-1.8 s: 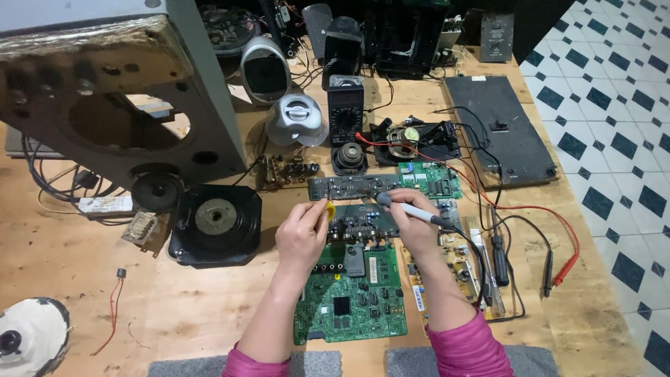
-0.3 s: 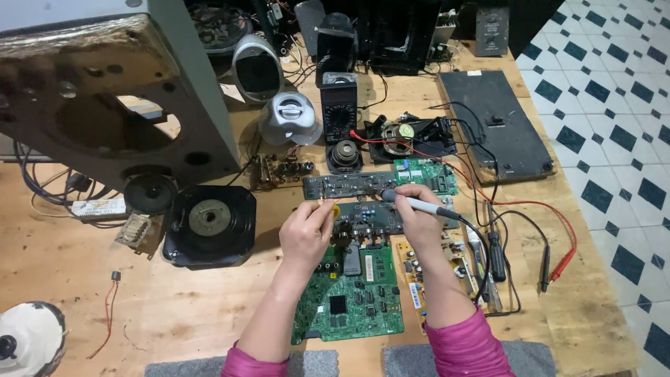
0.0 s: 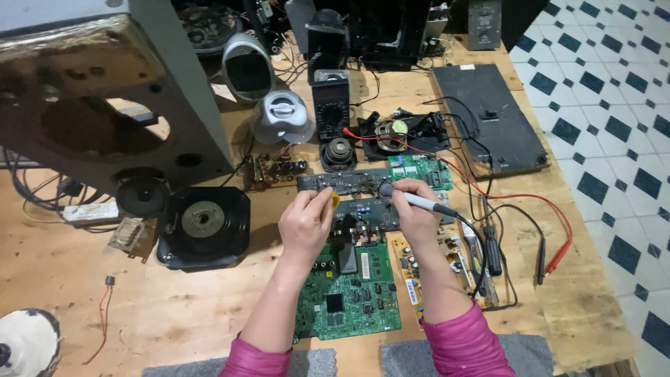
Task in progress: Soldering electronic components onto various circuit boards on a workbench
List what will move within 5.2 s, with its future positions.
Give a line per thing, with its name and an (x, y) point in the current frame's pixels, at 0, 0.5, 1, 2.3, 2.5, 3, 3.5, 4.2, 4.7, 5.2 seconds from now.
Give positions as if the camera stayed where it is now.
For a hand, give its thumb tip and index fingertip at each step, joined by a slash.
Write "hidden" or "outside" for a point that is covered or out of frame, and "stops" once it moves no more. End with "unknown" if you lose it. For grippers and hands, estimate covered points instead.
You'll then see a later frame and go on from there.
white and grey soldering iron: (412, 199) (416, 199) (418, 199) (418, 195) (426, 194) (421, 195) (423, 195) (431, 193) stops
yellow solder wire spool: (334, 199) (333, 201) (339, 205) (339, 196) (345, 194) (352, 197) (353, 197) (360, 200) stops
left hand: (330, 200)/(332, 193) (328, 200)/(330, 193) (336, 203)/(338, 197) (336, 199)/(335, 187) (342, 195)/(342, 184) (348, 201)/(347, 190) (349, 203)/(349, 191) (356, 208)/(357, 195) stops
right hand: (394, 191)/(396, 189) (396, 191)/(397, 189) (400, 192)/(399, 189) (398, 188)/(400, 184) (407, 185)/(408, 183) (402, 187)/(405, 184) (405, 186)/(407, 183) (414, 186)/(416, 183) stops

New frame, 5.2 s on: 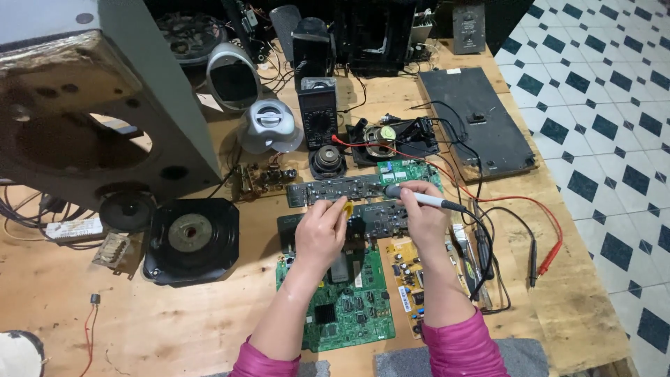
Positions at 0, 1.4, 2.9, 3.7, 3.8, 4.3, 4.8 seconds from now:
white and grey soldering iron: (422, 198) (416, 200) (433, 202) (406, 210) (406, 210) (402, 209) (435, 200)
yellow solder wire spool: (348, 208) (342, 209) (340, 209) (335, 209) (333, 208) (333, 208) (342, 208)
left hand: (344, 213)/(345, 202) (340, 210)/(341, 200) (336, 206)/(338, 197) (330, 205)/(332, 195) (328, 204)/(330, 194) (328, 205)/(330, 195) (336, 207)/(339, 196)
right hand: (404, 189)/(405, 188) (398, 190)/(400, 190) (440, 184)/(414, 194) (384, 199)/(386, 200) (384, 200)/(386, 201) (382, 200)/(383, 200) (411, 192)/(412, 189)

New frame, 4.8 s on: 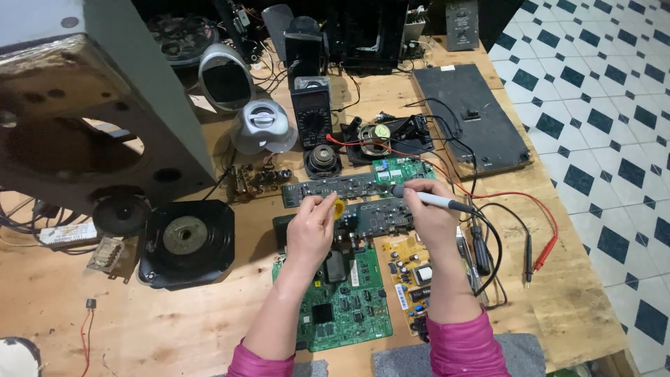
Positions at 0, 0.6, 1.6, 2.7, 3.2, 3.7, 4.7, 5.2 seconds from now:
yellow solder wire spool: (337, 208) (341, 201) (340, 202) (345, 202) (341, 200) (342, 201) (353, 204) (353, 206)
left hand: (331, 208)/(334, 197) (335, 201)/(338, 189) (333, 203)/(336, 192) (339, 203)/(342, 191) (334, 202)/(337, 191) (336, 203)/(340, 191) (349, 207)/(351, 197) (349, 208)/(352, 198)

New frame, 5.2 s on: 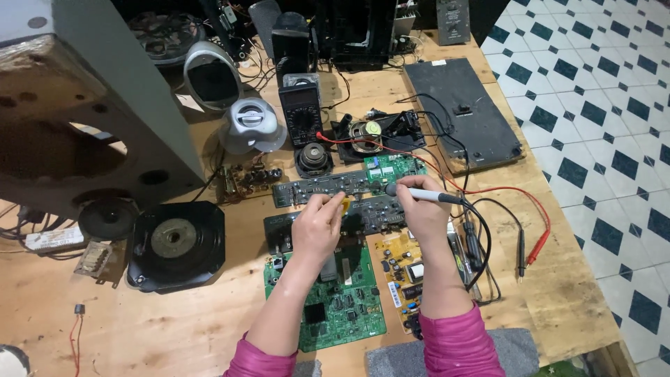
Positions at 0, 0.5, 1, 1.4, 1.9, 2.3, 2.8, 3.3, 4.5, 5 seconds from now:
white and grey soldering iron: (421, 194) (420, 194) (419, 194) (415, 196) (414, 196) (420, 198) (419, 198) (395, 205) (430, 201) (417, 208)
yellow solder wire spool: (344, 205) (344, 208) (345, 210) (345, 211) (344, 212) (344, 213) (327, 209) (330, 208) (314, 209) (329, 213)
left hand: (340, 207)/(343, 197) (340, 208)/(342, 199) (341, 209)/(343, 200) (345, 211)/(346, 204) (353, 216)/(355, 209) (343, 211)/(345, 207) (323, 204)/(326, 199) (327, 205)/(328, 198) (309, 201)/(316, 191) (322, 202)/(326, 192)
right hand: (401, 186)/(401, 181) (400, 188)/(399, 183) (398, 188)/(398, 183) (394, 188)/(394, 184) (393, 189)/(393, 184) (394, 189)/(395, 185) (394, 189)/(395, 184) (375, 195)/(373, 194) (400, 190)/(399, 186) (382, 201)/(386, 189)

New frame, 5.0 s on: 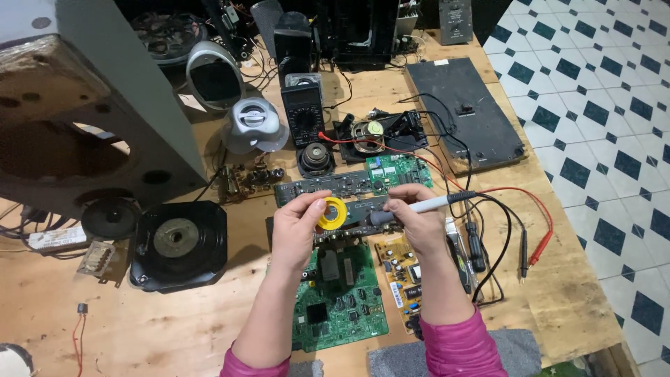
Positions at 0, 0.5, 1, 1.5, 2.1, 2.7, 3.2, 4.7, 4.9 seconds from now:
white and grey soldering iron: (419, 207) (409, 213) (427, 207) (441, 203) (399, 213) (354, 232) (344, 234) (346, 235) (351, 235)
yellow solder wire spool: (331, 213) (359, 226) (349, 222) (328, 217) (266, 235) (252, 232) (248, 235) (244, 238) (245, 240)
left hand: (324, 201)/(328, 191) (352, 214)/(355, 202) (342, 211)/(346, 200) (320, 206)/(324, 197) (261, 231)/(270, 222) (256, 230)/(260, 219) (250, 232)/(255, 221) (243, 235)/(249, 224) (246, 236)/(252, 226)
right hand: (384, 201)/(388, 189) (372, 210)/(379, 204) (394, 200)/(401, 201) (409, 191)/(413, 191) (377, 205)/(371, 211) (328, 232)/(331, 226) stops

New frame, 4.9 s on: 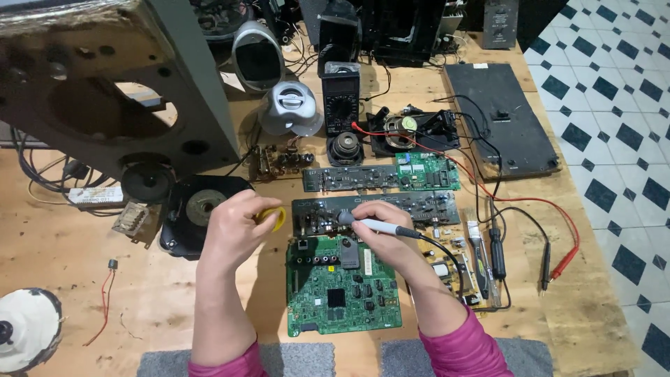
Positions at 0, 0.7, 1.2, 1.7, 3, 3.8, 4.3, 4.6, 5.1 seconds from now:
yellow solder wire spool: (272, 218) (275, 220) (281, 222) (280, 219) (281, 217) (295, 217) stops
left hand: (274, 215)/(281, 205) (278, 216)/(284, 207) (284, 218)/(289, 210) (284, 215)/(289, 207) (285, 215)/(290, 208) (300, 215)/(302, 208) stops
right hand: (353, 222)/(354, 218) (354, 223)/(356, 219) (353, 225)/(353, 221) (353, 223)/(352, 219) (363, 218)/(363, 216) stops

